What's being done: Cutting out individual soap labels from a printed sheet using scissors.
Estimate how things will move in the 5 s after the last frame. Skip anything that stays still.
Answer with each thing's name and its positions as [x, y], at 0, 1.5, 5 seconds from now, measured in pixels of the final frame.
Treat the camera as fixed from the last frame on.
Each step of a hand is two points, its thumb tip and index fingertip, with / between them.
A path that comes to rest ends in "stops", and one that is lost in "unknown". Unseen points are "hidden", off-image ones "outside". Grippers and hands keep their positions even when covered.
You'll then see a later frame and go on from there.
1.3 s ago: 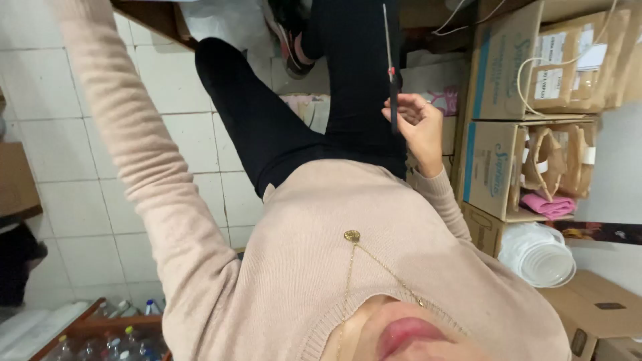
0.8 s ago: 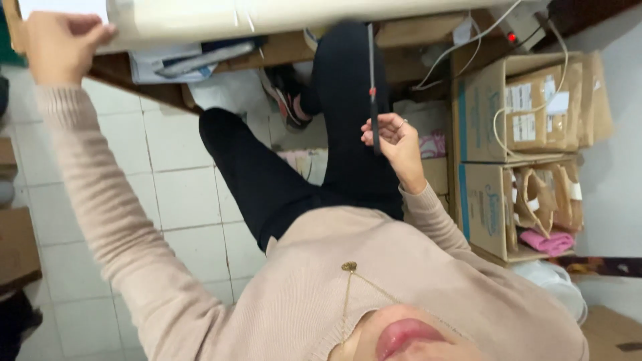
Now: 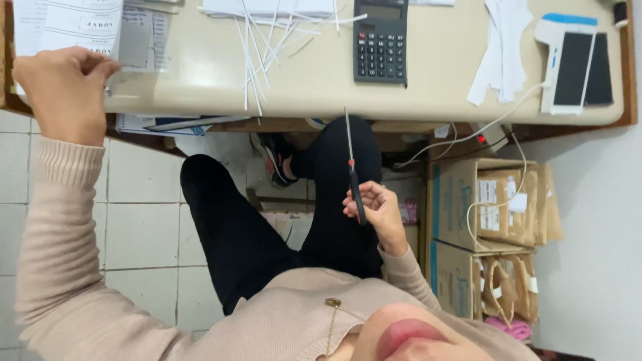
black and red scissors: [352, 166] [348, 176] [398, 165]
printed sheet of soap labels: [75, 28] [100, 27] hidden
left hand: [112, 67]/[104, 64] [135, 60]/[109, 22] unknown
right hand: [350, 204]/[352, 193] [352, 212]/[347, 201] [392, 205]/[380, 191]

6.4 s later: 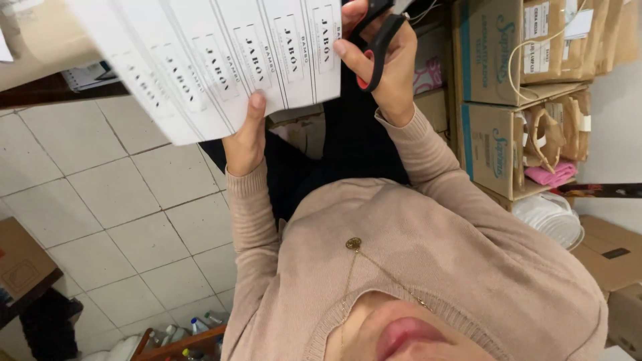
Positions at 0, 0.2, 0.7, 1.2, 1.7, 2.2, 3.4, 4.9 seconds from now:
black and red scissors: [386, 25] [401, 10] [325, 42] [323, 72] [327, 68] [320, 72] [324, 85] outside
printed sheet of soap labels: [216, 58] [227, 69] [146, 88] [169, 105] [173, 105] [166, 105] [169, 105] [167, 17]
left hand: [258, 96]/[235, 64] [263, 106]/[258, 90] [211, 103]/[232, 106] [233, 115]/[236, 114] [239, 120]/[250, 126] [231, 118]/[243, 122] [235, 116]/[246, 123] [210, 24]/[207, 13]
right hand: [337, 44]/[347, 12] [343, 48]/[356, 20] [329, 104]/[308, 70] [333, 126]/[301, 88] [325, 111]/[302, 79] [321, 122]/[295, 77] [308, 106]/[295, 78] outside

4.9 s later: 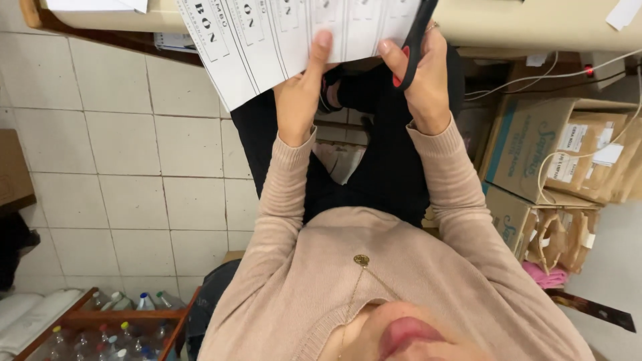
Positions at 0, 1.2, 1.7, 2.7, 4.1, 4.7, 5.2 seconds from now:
black and red scissors: [419, 30] [337, 99] [337, 97] [339, 95] [356, 91] [359, 94] [370, 100]
printed sheet of soap labels: [291, 25] [208, 90] [213, 89] [214, 87] [246, 66] [250, 62] [268, 56]
left hand: [325, 44]/[317, 34] [297, 72]/[300, 66] [299, 72]/[302, 66] [298, 71]/[302, 65] [292, 72]/[276, 65] [296, 71]/[281, 63] [308, 74]/[294, 65]
right hand: [383, 45]/[391, 16] [342, 151]/[336, 130] [343, 150]/[337, 130] [340, 139]/[346, 134] [347, 127]/[349, 120] [350, 126]/[352, 120] [357, 123]/[353, 115]

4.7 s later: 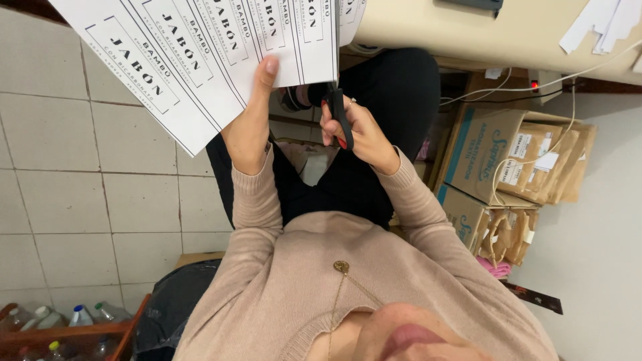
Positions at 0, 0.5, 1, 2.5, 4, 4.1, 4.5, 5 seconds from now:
black and red scissors: [335, 92] [347, 99] [350, 97] [367, 96] hidden outside outside outside
printed sheet of soap labels: [221, 48] [241, 43] [243, 42] [273, 36] hidden outside outside outside
left hand: [273, 62]/[254, 52] [286, 66]/[269, 56] [289, 66]/[272, 56] [309, 72]/[294, 53] outside outside outside outside
right hand: [326, 124]/[327, 118] [334, 122]/[329, 113] [334, 117]/[332, 110] [349, 107]/[340, 98] unknown

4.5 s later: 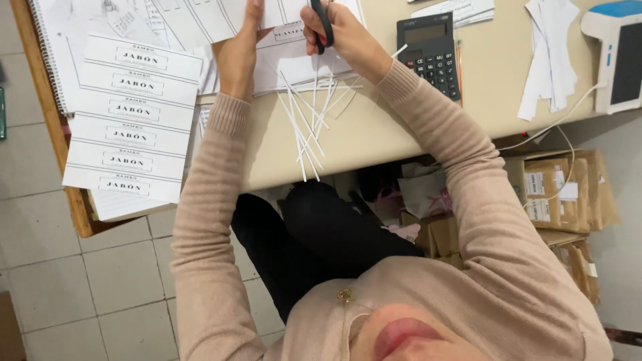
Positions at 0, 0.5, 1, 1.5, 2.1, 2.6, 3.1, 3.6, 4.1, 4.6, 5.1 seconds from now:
black and red scissors: [321, 18] [316, 12] [336, 10] [288, 32] [277, 47] [277, 43] [280, 39] stops
printed sheet of soap labels: [211, 18] [220, 14] [215, 27] [125, 68] [127, 85] [139, 84] [148, 84] [149, 84] [149, 83] [152, 84] [155, 83]
left hand: [255, 1]/[257, 3] [248, 6]/[241, 3] [253, 15]/[250, 11] [214, 11]/[228, 13] [219, 35]/[222, 44] [222, 43]/[228, 49] [228, 42]/[232, 48] [233, 40]/[234, 52] [228, 43]/[234, 50] stops
right hand: [303, 11]/[312, 32] [303, 13]/[312, 34] [306, 11]/[313, 10] [286, 69]/[281, 63] [282, 93]/[280, 80] [286, 87]/[286, 80] [285, 81]/[288, 77] [286, 81]/[289, 77] stops

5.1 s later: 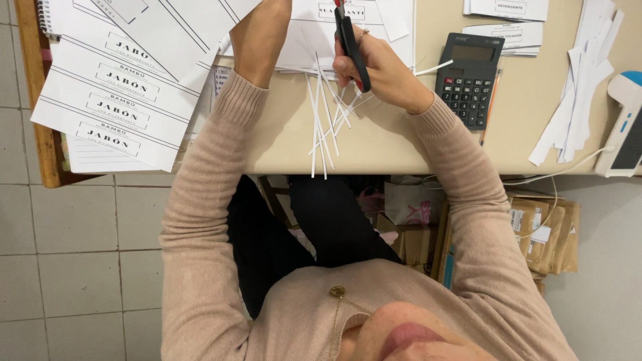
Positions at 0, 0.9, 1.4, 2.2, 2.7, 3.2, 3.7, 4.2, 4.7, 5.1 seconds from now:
black and red scissors: [342, 16] [350, 23] [352, 21] [366, 29] [372, 28] [371, 29] [370, 29] [379, 33] [377, 34] [386, 35]
printed sheet of soap labels: [178, 25] [178, 20] [182, 18] [210, 18] [213, 17] [214, 16] [215, 15] [233, 17] [233, 17] [248, 20]
left hand: [271, 6]/[274, 13] outside/[268, 13] outside/[256, 12] [277, 16]/[276, 3] [278, 25]/[282, 1] [273, 24]/outside [268, 23]/outside [312, 12]/[316, 10] [312, 16]/[318, 12] [316, 18]/outside
right hand: [334, 61]/[341, 60] [335, 57]/[345, 57] [337, 59]/[338, 53] [354, 55]/[347, 42] [361, 50]/[355, 49] [358, 47]/[355, 46] [357, 49]/[355, 50] [367, 40]/[360, 43] [363, 43]/[361, 53] [375, 35]/[364, 40]

